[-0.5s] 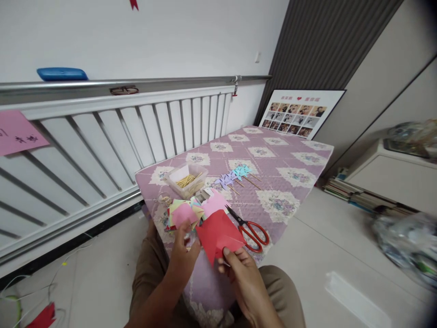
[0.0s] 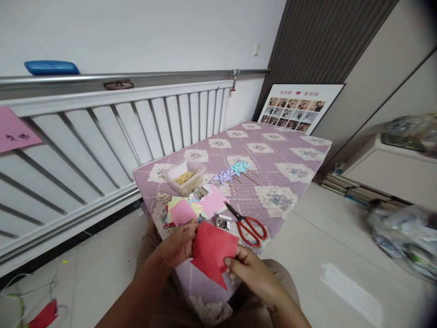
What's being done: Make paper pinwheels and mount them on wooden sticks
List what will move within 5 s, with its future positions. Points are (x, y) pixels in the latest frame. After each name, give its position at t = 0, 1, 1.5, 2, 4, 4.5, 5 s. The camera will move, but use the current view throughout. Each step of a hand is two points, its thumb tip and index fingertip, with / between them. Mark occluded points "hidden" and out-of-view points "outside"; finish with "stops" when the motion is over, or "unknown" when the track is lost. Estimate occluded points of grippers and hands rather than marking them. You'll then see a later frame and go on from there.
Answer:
red paper square: (214, 251) (211, 240) (217, 255) (218, 260) (216, 260) stops
right hand: (221, 259)/(218, 258) (226, 242)/(226, 242) (229, 245)/(231, 248) (223, 247)/(226, 249) (229, 239)/(228, 249) (219, 246)/(218, 246) (220, 244)/(224, 251)

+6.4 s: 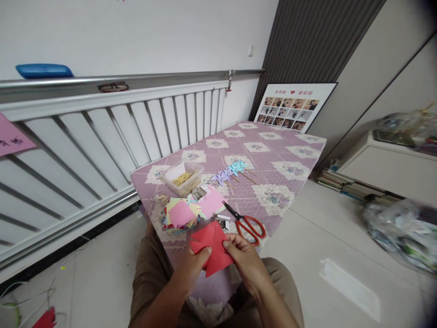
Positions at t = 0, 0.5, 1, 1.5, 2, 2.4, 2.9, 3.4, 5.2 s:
red paper square: (212, 246) (215, 243) (215, 241) (214, 239) (214, 238) (214, 238) (215, 237) (211, 239) (206, 240)

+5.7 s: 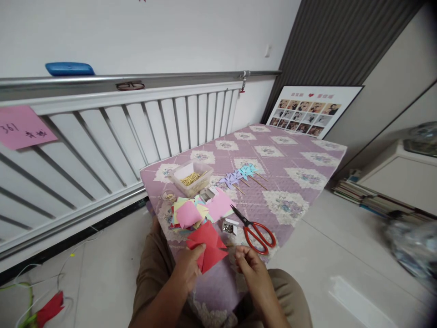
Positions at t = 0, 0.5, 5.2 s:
red paper square: (207, 245) (191, 252) (221, 225)
left hand: (208, 243)/(205, 239) (193, 250)/(193, 248) (222, 229)/(220, 227)
right hand: (237, 251)/(234, 249) (245, 246)/(245, 243) unknown

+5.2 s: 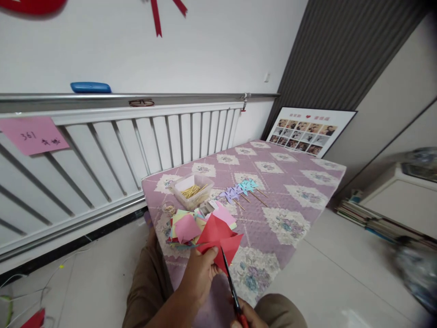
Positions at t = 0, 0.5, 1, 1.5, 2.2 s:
red paper square: (219, 241) (237, 244) (236, 240) (236, 264) (232, 268)
red-handled scissors: hidden hidden hidden (285, 297) (266, 291)
left hand: (220, 246)/(218, 244) (237, 249)/(235, 247) (235, 244)/(234, 243) (226, 261)/(220, 267) (210, 263)/(224, 264)

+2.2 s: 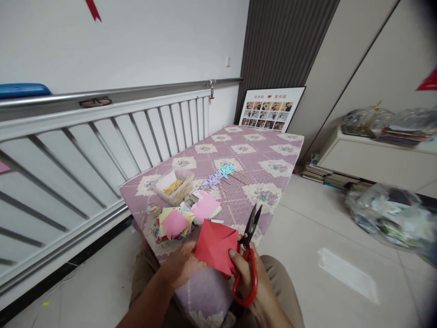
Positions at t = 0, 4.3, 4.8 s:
red paper square: (216, 247) (209, 232) (207, 229)
left hand: (194, 248)/(209, 246) (204, 233)/(201, 230) (203, 228)/(201, 223)

